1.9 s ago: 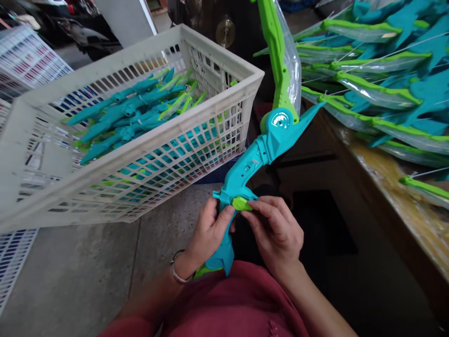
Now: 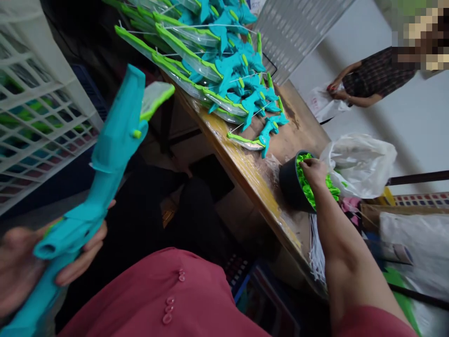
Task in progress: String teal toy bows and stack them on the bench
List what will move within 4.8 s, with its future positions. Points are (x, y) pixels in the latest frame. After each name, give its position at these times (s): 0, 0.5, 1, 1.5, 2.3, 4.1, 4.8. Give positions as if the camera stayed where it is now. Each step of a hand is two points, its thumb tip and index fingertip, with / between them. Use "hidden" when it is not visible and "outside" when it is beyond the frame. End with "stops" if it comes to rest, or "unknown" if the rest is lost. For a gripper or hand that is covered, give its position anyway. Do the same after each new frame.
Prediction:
teal toy bow with green limbs: hidden (84, 229) (104, 232) (110, 238) (90, 252) (107, 212) (50, 240)
small green plastic cap: hidden hidden hidden hidden hidden (112, 211) (46, 240)
small green plastic cap: hidden hidden (202, 188) (113, 237) (97, 249) hidden hidden

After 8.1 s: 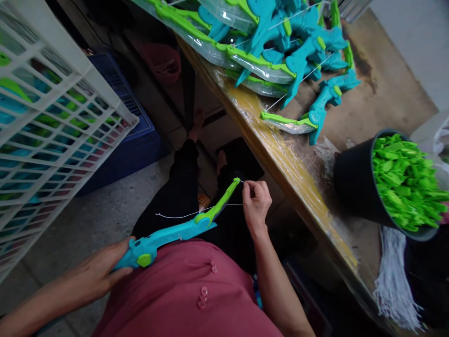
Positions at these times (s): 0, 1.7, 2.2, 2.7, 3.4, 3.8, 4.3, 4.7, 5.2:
teal toy bow with green limbs: (142, 254) (187, 241) (199, 228) (191, 261) (176, 304) (173, 303) (177, 302) (192, 294) (201, 295)
small green plastic cap: (144, 260) (184, 249) (197, 237) hidden hidden hidden hidden hidden hidden
white bowstring: (207, 209) hidden hidden hidden (92, 293) (95, 287) (203, 298) (224, 277) (227, 290)
left hand: (129, 263)/(137, 242) (171, 248)/(172, 241) (62, 192)/(74, 187) (61, 214)/(109, 223) (51, 296)/(108, 280) (56, 294)/(112, 277) (27, 290)/(134, 231) (118, 249)/(151, 218) (143, 234)/(150, 232)

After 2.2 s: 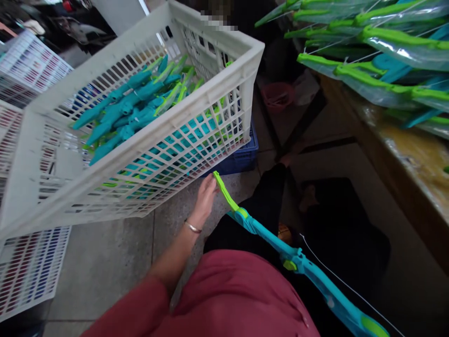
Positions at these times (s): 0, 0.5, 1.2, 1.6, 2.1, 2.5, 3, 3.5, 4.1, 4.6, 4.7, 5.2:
teal toy bow with green limbs: (295, 259) (315, 291) (335, 324) (329, 319) (331, 321) (332, 328) outside (352, 330) outside stops
white bowstring: hidden hidden (262, 257) (257, 254) outside outside outside outside outside outside outside outside
left hand: (215, 177)/(214, 176) (231, 193)/(244, 211) (246, 242)/(256, 254) (247, 243)/(255, 253) (239, 231)/(273, 229) (263, 236)/(283, 226) (282, 236)/(283, 237) (281, 230)/(282, 235) (282, 238)/(283, 238) (286, 237)/(282, 243) (288, 241)/(284, 241) (285, 234)/(280, 238)

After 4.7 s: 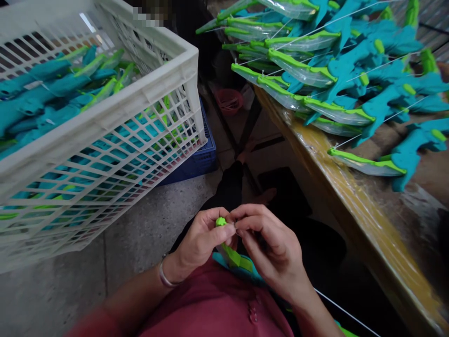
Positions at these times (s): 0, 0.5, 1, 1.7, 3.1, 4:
teal toy bow with green limbs: (282, 295) (283, 295) (291, 296) (291, 295) (287, 300) outside
white bowstring: (340, 307) (336, 301) (327, 292) (329, 290) (285, 262) outside
left hand: (233, 228)/(232, 230) (232, 223)/(229, 228) (232, 218)/(229, 229) (233, 217)/(232, 227) (231, 217)/(228, 227) (162, 159)/(173, 163)
right hand: (241, 228)/(237, 233) (239, 226)/(238, 233) (236, 228)/(232, 222) (245, 223)/(240, 224) (261, 237)/(258, 242) (216, 227)/(209, 198)

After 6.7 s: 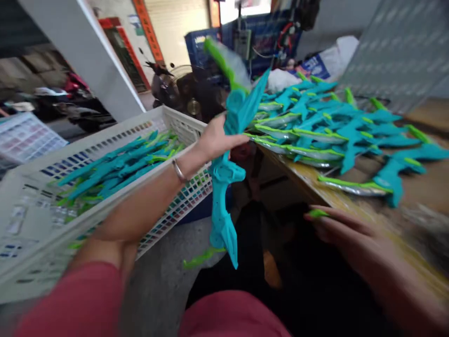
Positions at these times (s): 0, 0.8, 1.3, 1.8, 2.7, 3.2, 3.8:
teal toy bow with green limbs: (224, 171) (233, 214) (233, 217) (234, 216) (234, 218) (234, 220) (234, 223)
small green plastic cap: (317, 214) (245, 219) (245, 220) (241, 219) (240, 221) (239, 222) (239, 227)
left hand: (251, 150)/(240, 142) (235, 217)/(237, 206) (236, 221)/(236, 209) (235, 220)/(236, 208) (240, 222)/(234, 210) (239, 221)/(235, 215) (242, 228)/(235, 221)
right hand: (301, 215)/(294, 214) (243, 223)/(245, 213) (244, 222)/(241, 215) (245, 221)/(246, 220) (242, 220)/(247, 217) (239, 224)/(240, 220) (239, 229)/(242, 225)

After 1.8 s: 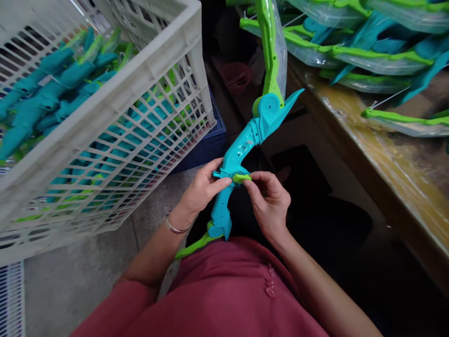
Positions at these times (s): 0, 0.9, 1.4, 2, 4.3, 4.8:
teal toy bow with green limbs: (232, 174) (231, 177) (231, 179) (231, 183) (237, 219) (236, 218)
small green plastic cap: (241, 178) (239, 181) (237, 182) (237, 188) hidden hidden
small green plastic cap: hidden hidden hidden hidden (280, 225) (244, 223)
left hand: (233, 180)/(233, 163) (240, 183)/(231, 165) (238, 181)/(232, 172) (242, 190)/(232, 180) (243, 201)/(256, 226) (245, 200)/(243, 225)
right hand: (246, 181)/(248, 180) (243, 180)/(250, 175) (238, 184)/(239, 177) (238, 190)/(241, 184) (283, 234)/(283, 224) (246, 232)/(244, 226)

